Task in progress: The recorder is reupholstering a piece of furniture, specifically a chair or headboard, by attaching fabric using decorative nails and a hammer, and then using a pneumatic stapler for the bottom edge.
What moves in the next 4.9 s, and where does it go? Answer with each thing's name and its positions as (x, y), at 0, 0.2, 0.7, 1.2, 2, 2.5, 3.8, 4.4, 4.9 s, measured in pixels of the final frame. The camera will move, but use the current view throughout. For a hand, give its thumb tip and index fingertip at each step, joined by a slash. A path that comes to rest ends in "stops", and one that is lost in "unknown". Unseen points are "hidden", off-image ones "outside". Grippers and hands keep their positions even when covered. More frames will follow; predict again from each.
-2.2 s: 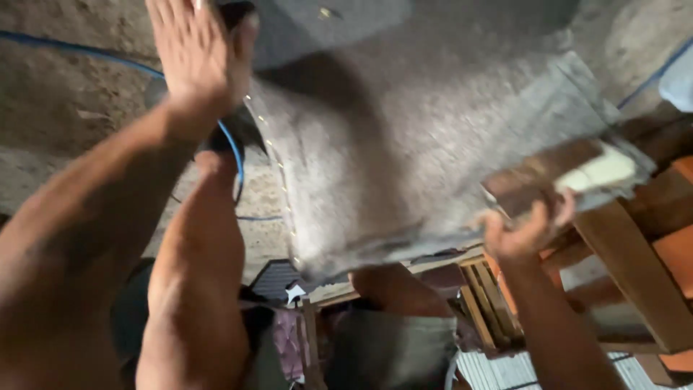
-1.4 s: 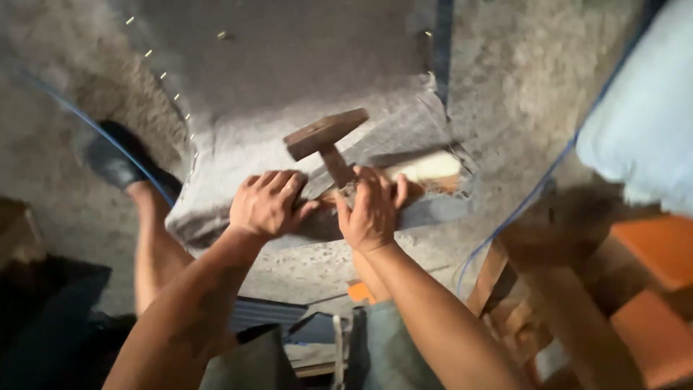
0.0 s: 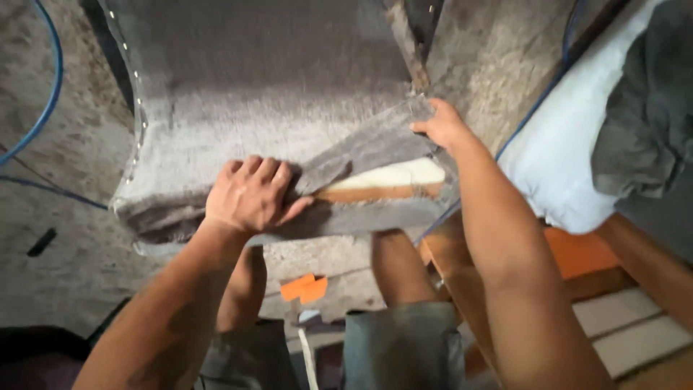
gray fabric upholstered chair: (276, 114) (294, 111) (400, 78) (467, 65) (417, 84) (432, 87) (362, 97) (416, 77) (407, 82)
left hand: (309, 199)/(284, 170) (318, 195)/(295, 164) (474, 184)/(475, 147) (502, 163)/(518, 144) (513, 190)/(506, 140) (490, 172)/(495, 148) (487, 181)/(487, 168) (484, 177)/(491, 150) (484, 162)/(482, 123)
right hand: (413, 125)/(424, 103) (450, 108)/(451, 94) (481, 191)/(491, 180) (505, 146)/(504, 128) (488, 168)/(490, 159) (486, 156)/(484, 146) (405, 116)/(407, 111) (451, 123)/(442, 117) (451, 131)/(449, 132)

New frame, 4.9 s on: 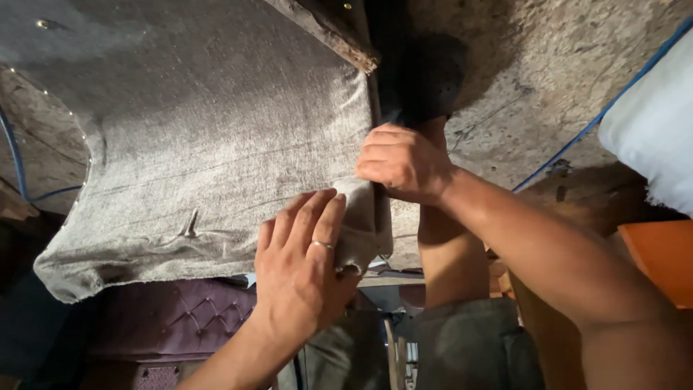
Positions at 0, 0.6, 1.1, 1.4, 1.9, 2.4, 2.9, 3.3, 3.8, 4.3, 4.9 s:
gray fabric upholstered chair: (222, 141) (216, 149) (212, 155) (211, 158) (207, 155) (216, 153) (220, 152) (217, 151) (214, 156) (215, 152) (216, 150)
left hand: (354, 258)/(345, 199) (363, 281)/(371, 256) (364, 295)/(374, 264) (363, 291)/(374, 262) (363, 284)/(373, 256) (366, 280)/(375, 257) (369, 284)/(378, 259) (365, 284)/(379, 254) (366, 282)/(376, 254) (370, 293)/(374, 271) (384, 286)/(379, 261)
right hand: (364, 172)/(362, 172) (395, 141)/(364, 153) (384, 183)/(359, 178) (391, 182)/(358, 173) (392, 129)/(346, 118) (389, 134)/(351, 119) (391, 162)/(361, 153) (386, 164)/(355, 161) (362, 175)/(357, 169) (388, 174)/(361, 172) (369, 207)/(368, 180)

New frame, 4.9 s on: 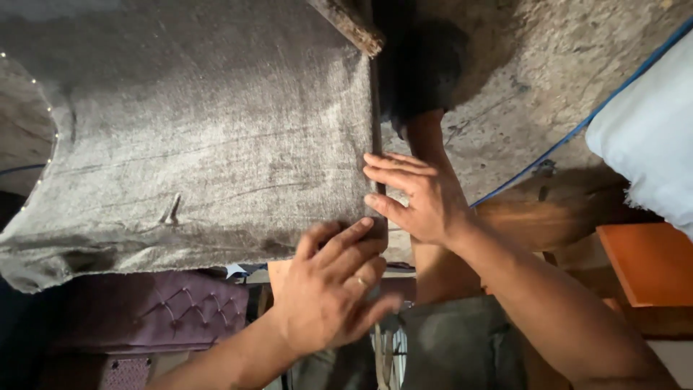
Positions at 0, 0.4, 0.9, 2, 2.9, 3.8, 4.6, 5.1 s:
wooden-handled hammer: (346, 24) (346, 24) (346, 24) (346, 24) (346, 24) hidden (488, 215) (473, 226)
gray fabric upholstered chair: (206, 130) (156, 123) (74, 81) (172, 116) (174, 127) (167, 136) (173, 137) (171, 129)
brass decorative nail: hidden hidden hidden (370, 86) (376, 197) hidden hidden hidden
left hand: (386, 280)/(382, 254) (356, 256)/(360, 233) (334, 278)/(339, 263) (355, 248)/(372, 211) (385, 212)/(375, 196) (374, 212)/(368, 207) stops
right hand: (369, 197)/(368, 169) (374, 195)/(362, 170) (318, 87)/(320, 66) (406, 101)/(395, 96) (396, 202)/(394, 205) unknown

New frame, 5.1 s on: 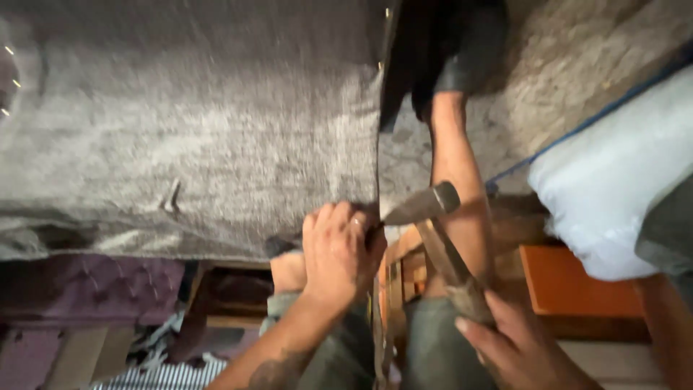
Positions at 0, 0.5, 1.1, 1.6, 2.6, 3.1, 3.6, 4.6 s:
wooden-handled hammer: (442, 247) (471, 238) (450, 245) (448, 248) outside outside outside outside
gray fabric upholstered chair: (195, 125) (194, 134) (199, 128) (199, 136) (212, 27) (212, 26) (213, 25) (287, 141)
left hand: (379, 231)/(371, 224) (379, 229)/(371, 214) (381, 236)/(368, 205) (383, 240)/(372, 209) (252, 232)/(250, 224) unknown
right hand: (464, 327)/(464, 320) (487, 334)/(480, 315) (466, 322)/(464, 303) (465, 312)/(464, 301) outside outside outside (380, 119)/(359, 124)

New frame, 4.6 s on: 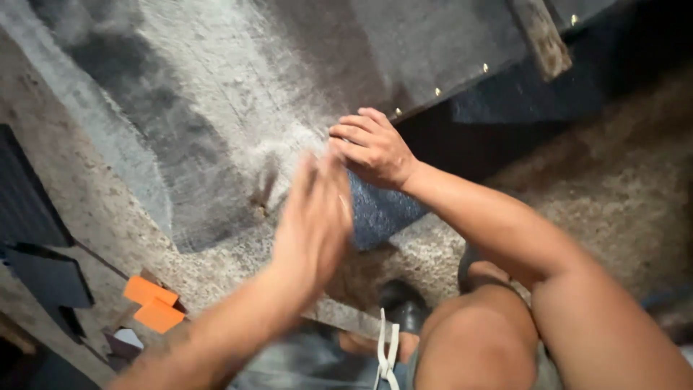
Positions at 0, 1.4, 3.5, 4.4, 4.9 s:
left hand: (333, 212)/(333, 164) (313, 201)/(326, 160) (324, 202)/(318, 166) stops
right hand: (342, 156)/(331, 141) (351, 179)/(335, 149) unknown

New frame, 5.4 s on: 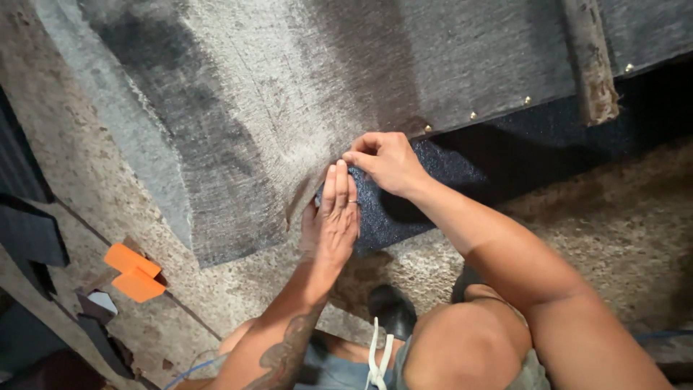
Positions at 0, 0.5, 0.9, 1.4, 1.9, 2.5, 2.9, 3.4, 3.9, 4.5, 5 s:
wooden-handled hammer: (589, 56) (570, 77) (556, 94) (420, 181) (400, 191) (461, 90) (551, 67) (551, 67) (551, 67) hidden hidden
gray fabric upholstered chair: (325, 97) (325, 97) (325, 97) (325, 97) (325, 97) (325, 97) (325, 97) (305, 69) (301, 10) outside outside
brass decorative nail: (343, 157) (348, 161) (348, 161) (348, 161) (348, 161) (348, 161) (348, 161) (348, 161) (348, 161) (375, 146) (442, 85)
left hand: (352, 204)/(346, 174) (356, 203)/(346, 171) (356, 208)/(347, 174) (352, 203)/(347, 171) (348, 205)/(346, 172) (357, 203)/(352, 173) (365, 243)/(373, 228) (249, 109)/(234, 48) (269, 91)/(261, 30) (279, 85)/(276, 15) (376, 111)/(391, 123)
right hand: (348, 155)/(352, 157) (536, 59)/(601, 10) (534, 118)/(550, 87) (421, 222)/(428, 197) (404, 227)/(408, 202) (465, 150)/(488, 102) (483, 101)/(485, 93) (437, 183)/(435, 175) (379, 172)/(375, 170) (384, 146)/(382, 148) (430, 115)/(434, 115)

